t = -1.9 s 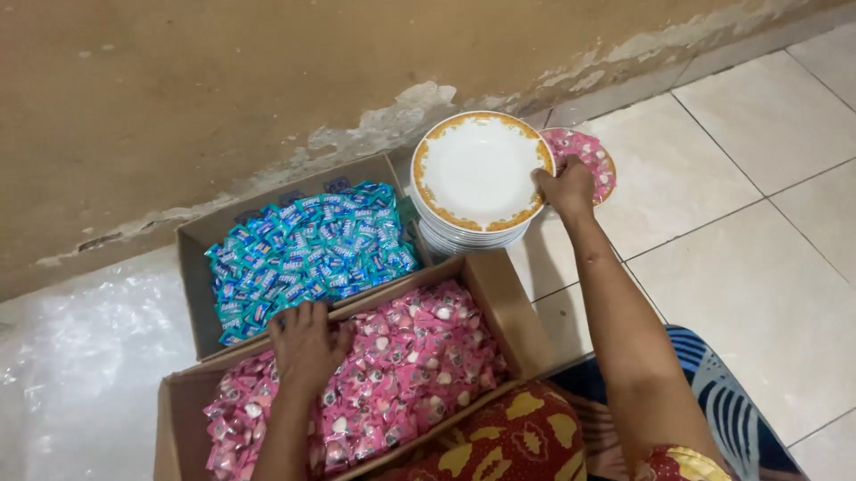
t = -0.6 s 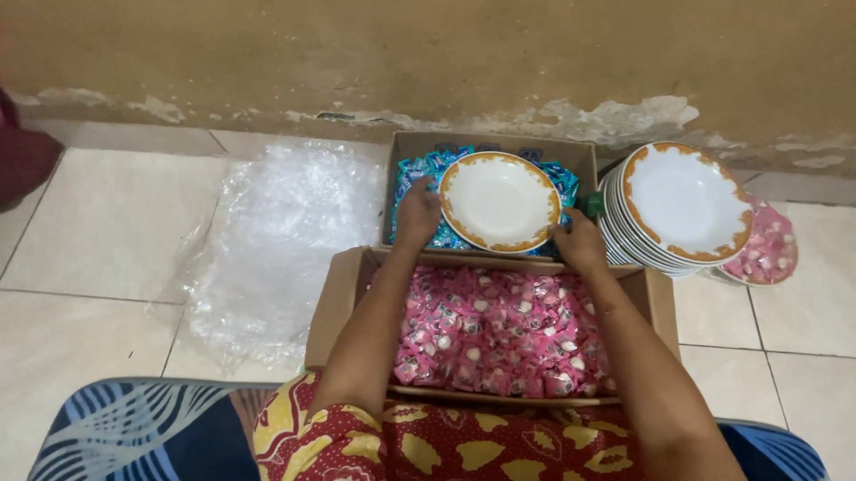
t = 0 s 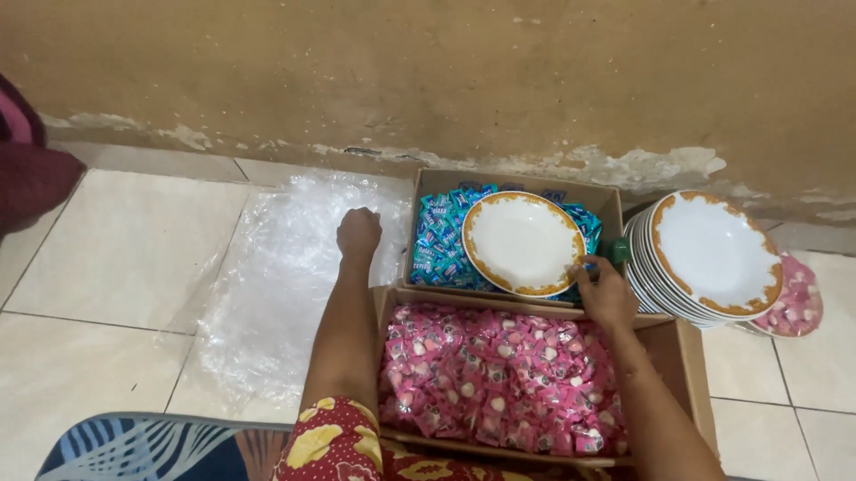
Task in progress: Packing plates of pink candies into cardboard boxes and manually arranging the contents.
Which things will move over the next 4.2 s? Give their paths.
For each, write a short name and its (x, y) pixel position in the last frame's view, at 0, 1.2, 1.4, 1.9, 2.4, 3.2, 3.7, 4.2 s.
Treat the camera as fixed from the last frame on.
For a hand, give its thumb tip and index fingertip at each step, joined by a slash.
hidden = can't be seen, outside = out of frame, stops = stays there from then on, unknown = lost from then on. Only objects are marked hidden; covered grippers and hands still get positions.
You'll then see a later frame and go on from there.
clear plastic bag: (321, 261) (472, 279) (482, 280) (502, 291) (493, 327) (504, 302) (494, 245) (487, 236)
left hand: (376, 216)/(371, 224) (480, 347)/(486, 344) (481, 370)/(489, 357) (448, 340)/(443, 327) (446, 298)/(429, 325) (452, 331)/(436, 330) (448, 304)/(460, 274) (443, 298)/(452, 254)
right hand: (574, 267)/(582, 261) (586, 360)/(603, 295) (552, 344)/(552, 318) (591, 337)/(593, 321) (582, 388)/(562, 356) (596, 333)/(599, 339) (576, 275)/(580, 250) (555, 274)/(591, 263)

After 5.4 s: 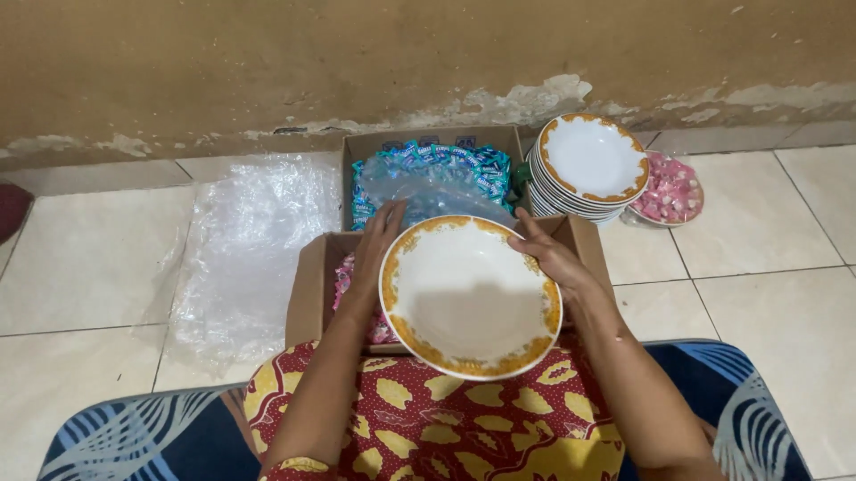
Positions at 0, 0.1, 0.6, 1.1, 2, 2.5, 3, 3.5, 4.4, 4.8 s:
white plate with gold rim: (471, 297) (461, 279) (460, 253) (455, 204) (421, 177) (422, 195) (425, 192) (432, 188) (424, 185) (424, 186)
left hand: (410, 253)/(407, 199) (406, 253)/(403, 211) (390, 241)/(386, 227) (417, 261)/(405, 239) (392, 249)/(394, 243) (388, 217)/(389, 210) (391, 195)/(390, 196) (385, 199)/(384, 195) (402, 211)/(402, 178) (382, 205)/(390, 201)
right hand: (514, 241)/(523, 208) (511, 232)/(514, 208) (514, 244)/(519, 230) (492, 216)/(521, 199) (475, 179)/(475, 180) (495, 195)/(501, 195) (468, 224)/(470, 196) (483, 180)/(485, 179) (450, 207)/(445, 170) (477, 205)/(471, 200)

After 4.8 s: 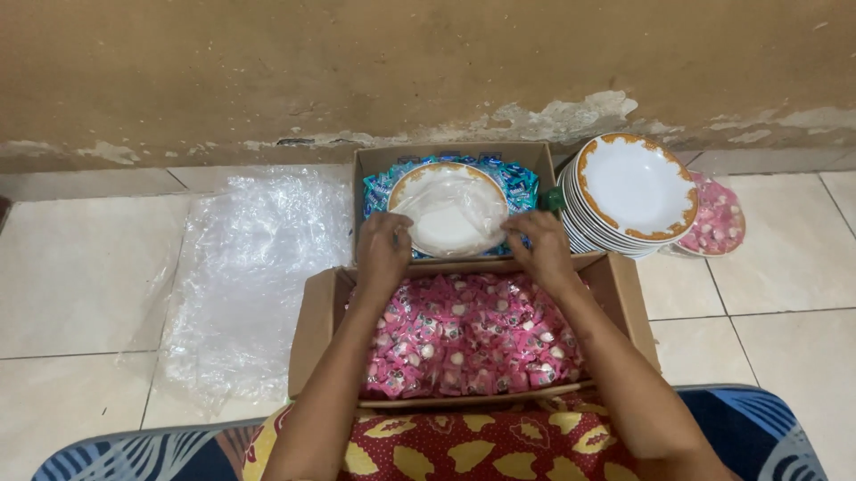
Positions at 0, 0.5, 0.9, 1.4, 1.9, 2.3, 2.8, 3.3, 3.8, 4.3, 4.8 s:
handful of pink candies: hidden (407, 309) (408, 331) (409, 329) (430, 227) (428, 216) (428, 216) (428, 216) (428, 216) (428, 216) hidden
handful of pink candies: hidden (508, 308) (518, 323) (516, 330) (477, 229) (457, 206) (457, 206) (457, 206) (457, 206) (457, 206) hidden
handful of pink candies: hidden hidden hidden hidden hidden hidden (407, 307) (419, 306) (428, 279) (427, 271) (446, 226)
handful of pink candies: hidden hidden hidden hidden hidden hidden (509, 298) (503, 298) (505, 273) hidden hidden
left hand: (402, 232)/(411, 227) (418, 306)/(423, 298) (387, 297)/(416, 290) (386, 295)/(414, 288) (407, 200)/(417, 197) (435, 303)/(440, 289) (387, 285)/(407, 276) (385, 285)/(406, 275) (396, 253)/(418, 244) (397, 244)/(415, 236) (416, 195)/(418, 193)
right hand: (508, 234)/(501, 228) (491, 331)/(491, 311) (525, 298)/(505, 288) (521, 303)/(505, 304) (494, 212)/(485, 213) (470, 316)/(469, 285) (495, 303)/(498, 277) (516, 287)/(499, 267) (521, 257)/(501, 247) (490, 290)/(486, 276) (504, 191)/(509, 189)

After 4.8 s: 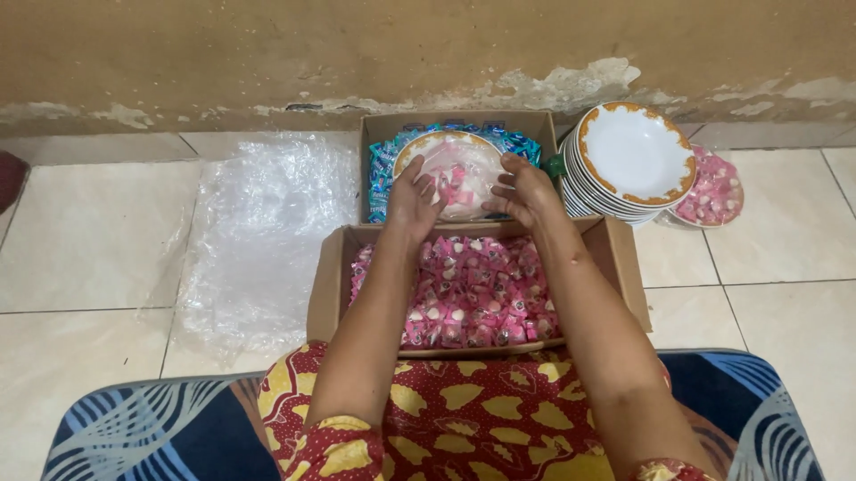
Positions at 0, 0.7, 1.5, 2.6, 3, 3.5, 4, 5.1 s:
left hand: (420, 158)/(421, 159) (423, 256)/(417, 242) (398, 250)/(412, 244) (445, 281)/(447, 263) (401, 235)/(420, 229) (395, 241)/(411, 236) (399, 240)/(415, 237) (443, 171)/(439, 164)
right hand: (505, 156)/(510, 157) (491, 252)/(492, 237) (499, 285)/(496, 279) (475, 284)/(467, 256) (505, 246)/(507, 233) (518, 242)/(515, 243) (521, 230)/(505, 236) (493, 168)/(490, 166)

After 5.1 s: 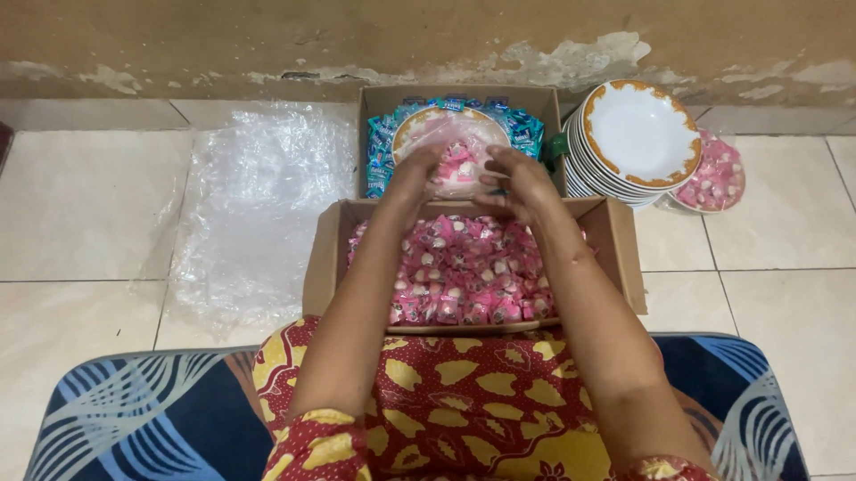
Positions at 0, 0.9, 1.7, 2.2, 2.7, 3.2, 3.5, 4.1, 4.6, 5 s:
left hand: (442, 150)/(437, 143) (385, 229)/(403, 221) (386, 231)/(406, 221) (386, 231)/(406, 223) (415, 164)/(424, 158) (451, 275)/(450, 245) (413, 240)/(415, 230) (412, 234)/(422, 219) stops
right hand: (493, 149)/(491, 147) (527, 225)/(500, 221) (519, 226)/(497, 217) (503, 242)/(495, 231) (507, 161)/(492, 163) (459, 289)/(456, 253) (485, 245)/(481, 231) (522, 217)/(491, 215) (499, 249)/(496, 219) (504, 245)/(496, 218)

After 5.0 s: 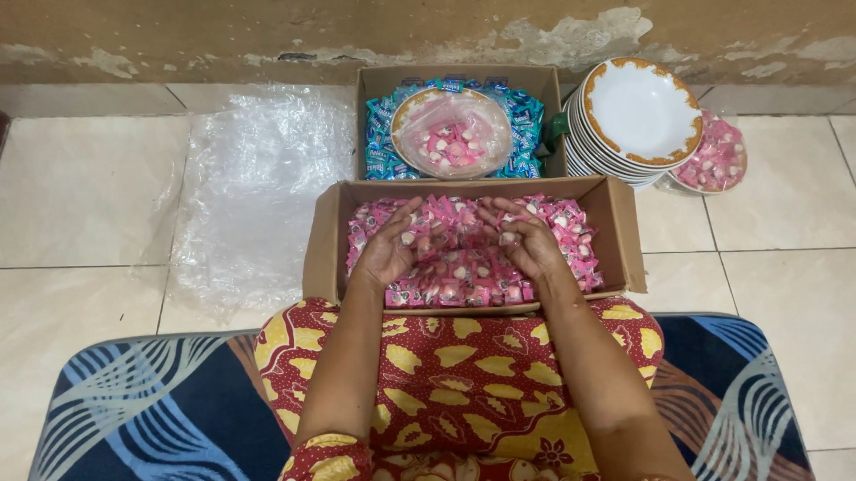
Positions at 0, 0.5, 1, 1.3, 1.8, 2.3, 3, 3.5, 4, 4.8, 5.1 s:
left hand: (414, 221)/(420, 199) (417, 229)/(418, 201) (442, 131)/(431, 116) (439, 231)/(440, 209) (413, 217)/(406, 217) (414, 219)/(419, 219) (407, 202)/(425, 194) (434, 141)/(433, 129) (424, 225)/(432, 215) (396, 202)/(414, 198) (396, 200)/(414, 197)
right hand: (503, 228)/(495, 200) (516, 218)/(501, 195) (504, 104)/(493, 111) (460, 211)/(461, 207) (490, 219)/(495, 207) (484, 225)/(477, 217) (498, 197)/(473, 208) (487, 117)/(488, 114) (466, 245)/(456, 234) (489, 212)/(487, 207) (495, 202)/(495, 201)

